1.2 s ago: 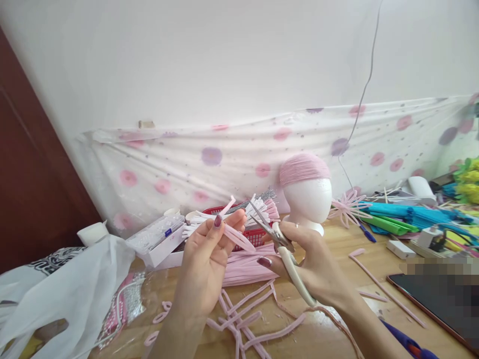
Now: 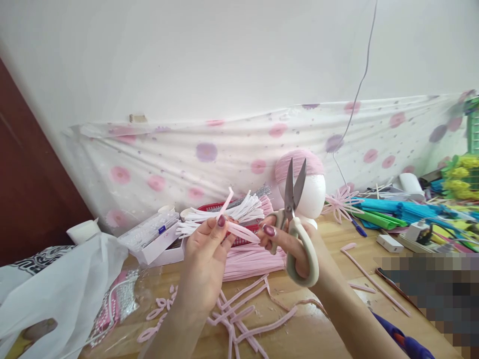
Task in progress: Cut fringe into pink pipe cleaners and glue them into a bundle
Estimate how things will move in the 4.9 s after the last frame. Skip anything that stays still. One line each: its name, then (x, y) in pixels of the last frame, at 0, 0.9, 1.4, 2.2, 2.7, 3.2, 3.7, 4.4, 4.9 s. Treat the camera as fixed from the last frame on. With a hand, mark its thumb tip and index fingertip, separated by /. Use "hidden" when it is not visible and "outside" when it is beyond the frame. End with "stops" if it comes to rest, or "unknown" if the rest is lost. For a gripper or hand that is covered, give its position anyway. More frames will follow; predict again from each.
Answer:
cream-handled scissors: (290, 215) (273, 226) (259, 239) (255, 248) (254, 247) (255, 246) (257, 245) (256, 244) (262, 242)
pink pipe cleaner with looped end: (222, 212) (223, 224) (171, 228) (168, 237) (168, 236) (166, 236) (175, 241) (174, 241) (171, 240)
left hand: (226, 216)/(226, 222) (236, 233)/(238, 223) (202, 207)/(200, 211) (201, 214)/(202, 224) (201, 215)/(202, 224) (199, 213)/(202, 222) (207, 216)/(210, 227) (207, 215)/(208, 228) (203, 213)/(201, 228)
right hand: (259, 230)/(262, 234) (262, 247)/(258, 246) (247, 264)/(260, 255) (247, 267)/(275, 266) (244, 262)/(278, 265) (246, 260)/(282, 264) (248, 260)/(276, 260) (245, 257)/(279, 263) (249, 262)/(281, 259)

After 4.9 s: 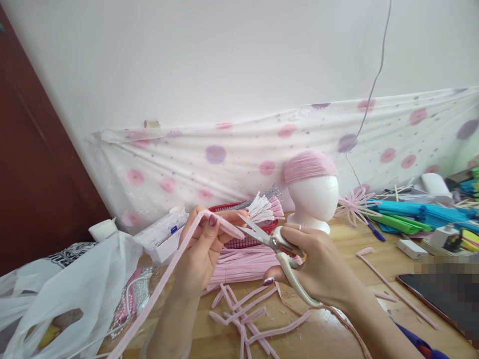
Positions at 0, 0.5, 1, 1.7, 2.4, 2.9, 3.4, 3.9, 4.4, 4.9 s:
cream-handled scissors: (274, 243) (283, 253) (276, 241) (312, 221) (292, 228) (296, 220) (294, 221) (268, 242) (269, 246) (272, 243)
pink pipe cleaner with looped end: (188, 238) (180, 233) (186, 238) (190, 259) (204, 244) (233, 250) (201, 234) (190, 241) (192, 243) (184, 241)
left hand: (217, 214)/(215, 228) (212, 212)/(213, 220) (217, 212)/(216, 223) (225, 226)/(220, 243) (235, 216)/(235, 219) (266, 235)/(272, 242) (233, 212)/(237, 217) (228, 215)/(233, 218) (234, 218)/(241, 223) (225, 214)/(231, 219)
right hand: (262, 262)/(294, 261) (274, 259)/(301, 264) (264, 265)/(300, 261) (290, 239)/(285, 257) (266, 252)/(270, 254) (266, 242)/(271, 243) (274, 226)/(282, 249) (256, 253)/(277, 256) (257, 250)/(281, 261) (256, 252)/(282, 256)

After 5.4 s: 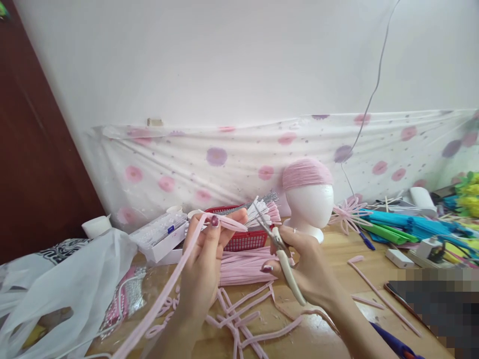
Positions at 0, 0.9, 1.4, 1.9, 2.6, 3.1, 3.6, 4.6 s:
cream-handled scissors: (275, 238) (269, 248) (272, 248) (294, 232) (304, 220) (358, 218) (372, 249) (433, 247)
pink pipe cleaner with looped end: (192, 243) (195, 241) (194, 242) (204, 244) (214, 247) (219, 282) outside hidden
left hand: (220, 218)/(220, 220) (220, 218)/(220, 221) (221, 218)/(223, 220) (229, 218)/(229, 222) (237, 220)/(237, 223) (248, 261)/(247, 262) (232, 280)/(232, 279) (286, 214)/(283, 214)
right hand: (259, 259)/(284, 260) (257, 261)/(285, 264) (259, 256)/(294, 269) (274, 240)/(283, 258) (283, 224)/(275, 239) (327, 223)/(333, 244) (375, 271)/(428, 299) (406, 269)/(441, 283)

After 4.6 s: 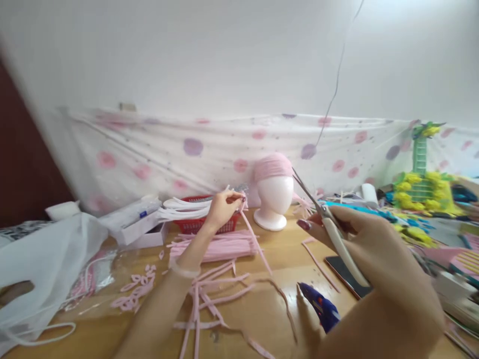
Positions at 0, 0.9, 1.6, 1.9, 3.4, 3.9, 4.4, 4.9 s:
cream-handled scissors: (323, 211) (242, 205) (251, 200) (255, 199) (234, 205) (225, 211) (225, 210) (240, 207)
pink pipe cleaner with looped end: (252, 233) (206, 250) (191, 242) (189, 241) (221, 239) (214, 252) (222, 249) (201, 232)
left hand: (246, 197)/(244, 198) (222, 221)/(218, 222) (222, 227)/(223, 228) (223, 227)/(223, 228) (214, 210)/(210, 214) (211, 211)/(211, 212) (214, 215)/(204, 207) (206, 205)/(212, 200)
right hand: (303, 227)/(326, 236) (215, 221)/(226, 217) (227, 212)/(230, 210) (228, 210)/(235, 207) (213, 217)/(220, 217) (208, 233)/(215, 228) (207, 233)/(216, 228) (225, 214)/(234, 218)

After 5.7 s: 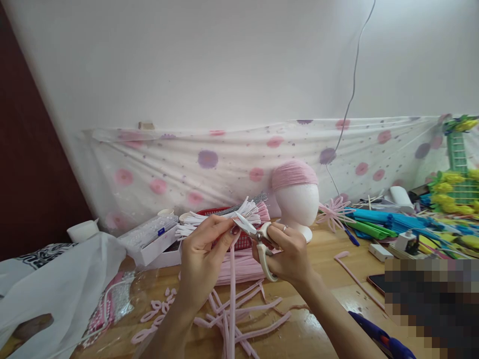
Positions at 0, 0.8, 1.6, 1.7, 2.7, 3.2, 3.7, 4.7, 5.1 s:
pink pipe cleaner with looped end: (233, 262) (234, 262) (236, 262) (234, 261) (239, 262) (244, 268) (248, 271) (240, 263) (244, 264)
left hand: (238, 228)/(246, 219) (238, 228)/(244, 220) (237, 226)/(238, 218) (235, 223)/(235, 214) (236, 225)/(236, 218) (239, 227)/(243, 223) (239, 230)/(244, 227) (235, 226)/(235, 216) (232, 222)/(232, 215)
right hand: (260, 243)/(279, 253) (255, 241)/(274, 251) (252, 241)/(273, 251) (253, 241)/(268, 247) (260, 236)/(275, 247) (259, 241)/(270, 248) (260, 240)/(271, 250) (253, 245)/(271, 251) (254, 243)/(268, 247)

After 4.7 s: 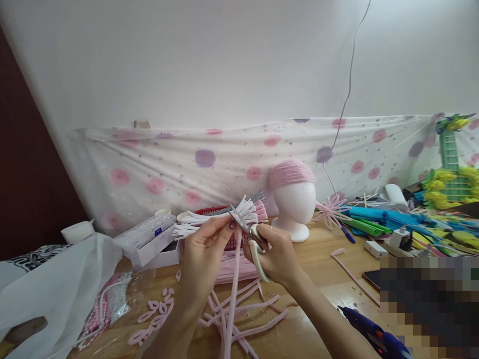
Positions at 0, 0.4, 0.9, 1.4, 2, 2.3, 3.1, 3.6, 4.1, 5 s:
cream-handled scissors: (251, 232) (251, 231) (250, 233) (268, 221) (270, 218) (281, 214) (244, 237) stops
pink pipe cleaner with looped end: (237, 262) (242, 262) (243, 263) (240, 263) (222, 265) (218, 249) (164, 227) stops
left hand: (232, 225)/(232, 215) (229, 221)/(229, 214) (230, 222)/(231, 217) (232, 219)/(232, 214) (245, 231)/(242, 227) (247, 234)/(240, 220) (204, 205)/(200, 211) stops
right hand: (251, 244)/(269, 250) (252, 242)/(265, 246) (253, 242)/(266, 248) (250, 229)/(256, 236) (249, 235)/(254, 231) (256, 224)/(261, 221) (238, 250)/(261, 252) (239, 245)/(263, 254) (237, 249)/(265, 250) (240, 244)/(264, 249)

